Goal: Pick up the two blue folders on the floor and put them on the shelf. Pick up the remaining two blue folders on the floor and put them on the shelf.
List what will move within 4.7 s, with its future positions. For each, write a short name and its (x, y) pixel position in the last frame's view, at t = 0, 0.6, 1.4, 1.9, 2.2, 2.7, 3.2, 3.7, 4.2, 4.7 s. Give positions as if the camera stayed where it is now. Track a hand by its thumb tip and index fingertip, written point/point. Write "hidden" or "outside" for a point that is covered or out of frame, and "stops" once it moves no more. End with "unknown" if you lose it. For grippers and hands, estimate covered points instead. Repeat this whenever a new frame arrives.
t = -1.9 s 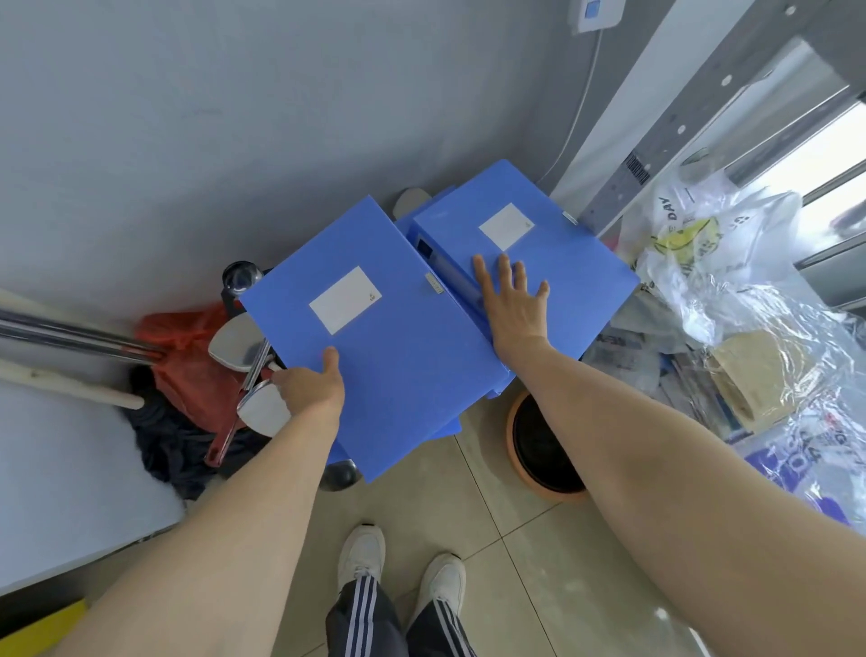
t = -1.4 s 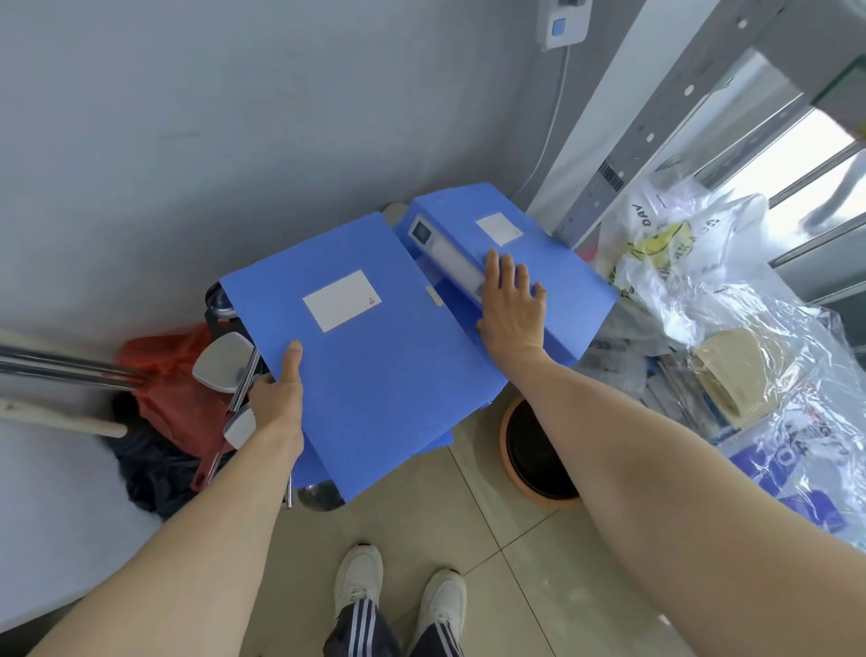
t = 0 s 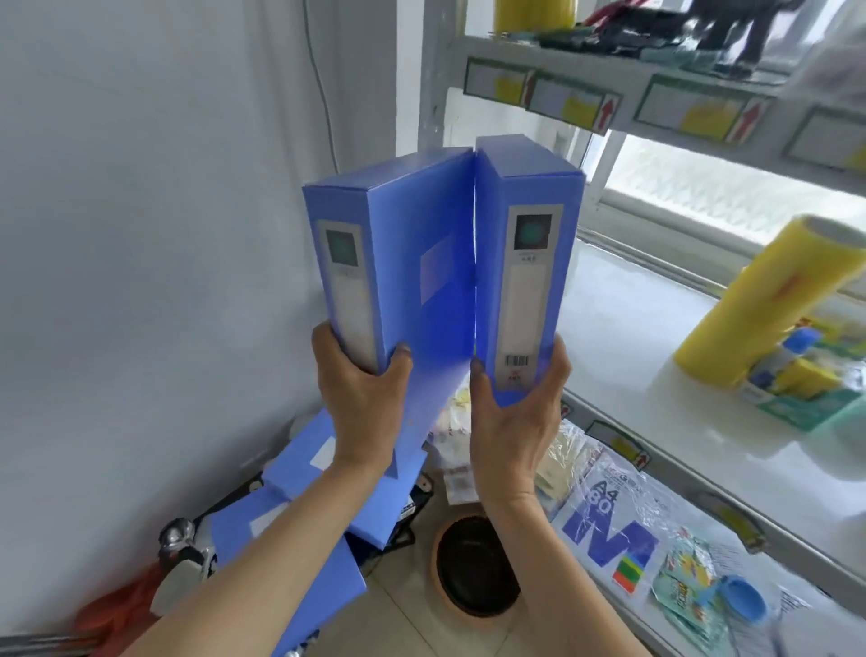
blue box folder with green spine emblem: (395, 291) (503, 211) (526, 217) (520, 214) (509, 230) stops
blue box folder with green spine emblem: (525, 271) (577, 225) (581, 230) (575, 231) (555, 245) stops
thin blue folder with red spine emblem: (277, 562) (277, 562) (277, 562) (277, 562) (277, 562) (277, 562) (277, 562) (257, 553) (266, 545) (255, 524)
blue box folder with green spine emblem: (345, 474) (345, 474) (345, 474) (345, 474) (345, 474) (345, 474) (345, 474) (351, 469) (358, 465) (359, 453)
left hand: (397, 343)/(358, 334) (510, 236)/(478, 225) (535, 246)/(506, 222) (528, 256)/(492, 220) (480, 265)/(459, 246) (314, 439)/(316, 446) (265, 574)/(213, 587) (255, 556)/(237, 582) (270, 546)/(260, 558) (264, 528)/(253, 537)
right hand: (478, 358)/(549, 332) (525, 262)/(586, 249) (527, 272)/(581, 264) (519, 280)/(581, 273) (503, 314)/(530, 306) (360, 437)/(368, 421) (343, 533)/(322, 482) (358, 533)/(331, 485) (365, 530)/(340, 482) (369, 494)/(356, 459)

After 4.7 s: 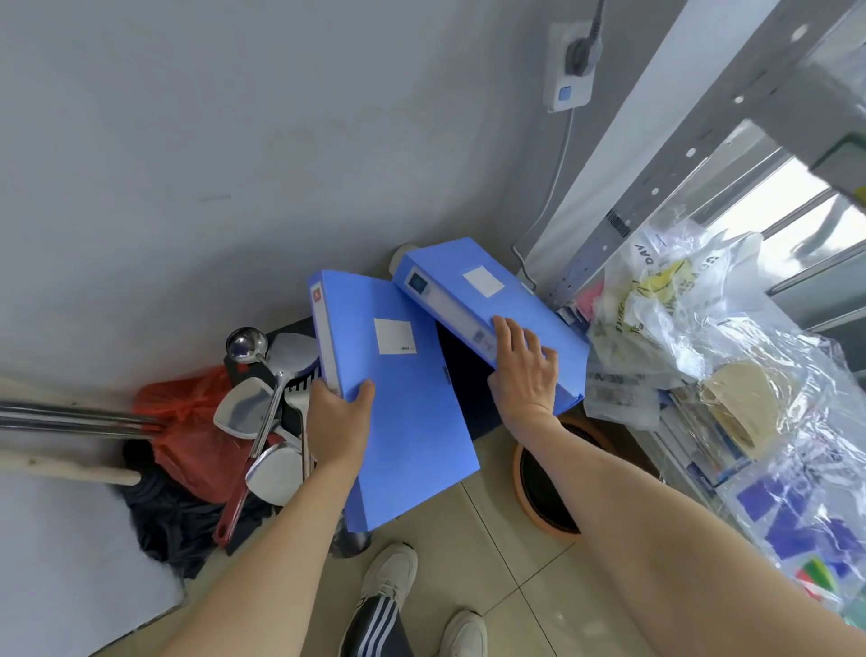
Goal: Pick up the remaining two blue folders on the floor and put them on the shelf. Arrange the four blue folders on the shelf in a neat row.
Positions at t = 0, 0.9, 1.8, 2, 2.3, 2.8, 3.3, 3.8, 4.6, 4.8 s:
thin blue folder with red spine emblem: (390, 393) hidden hidden hidden hidden outside outside outside outside outside
blue box folder with green spine emblem: (494, 318) hidden hidden hidden hidden hidden outside hidden outside outside
left hand: (367, 383)/(348, 387) outside unknown
right hand: (506, 379)/(500, 326) outside unknown

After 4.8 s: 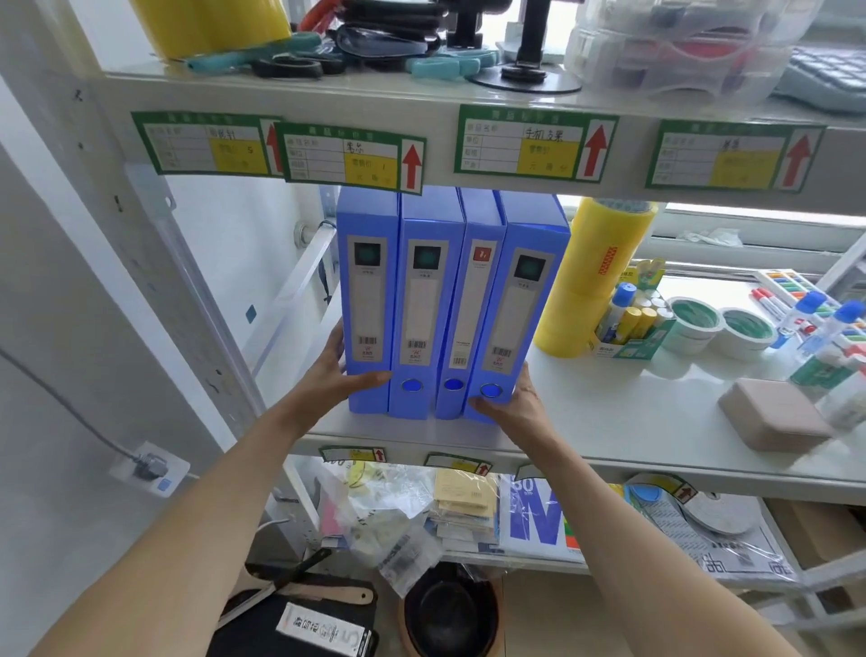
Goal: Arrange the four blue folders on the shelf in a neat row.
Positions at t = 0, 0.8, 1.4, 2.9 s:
blue box folder with green spine emblem: (367, 298) (355, 298) (346, 298) (339, 302)
blue box folder with green spine emblem: (424, 301) (412, 300) (401, 301) (398, 306)
left hand: (390, 375)/(369, 314) (394, 366)/(376, 326) (371, 274)/(333, 217) (366, 274)/(317, 217)
right hand: (471, 401)/(493, 356) (476, 404)/(489, 351) (482, 293)/(529, 245) (494, 293)/(547, 242)

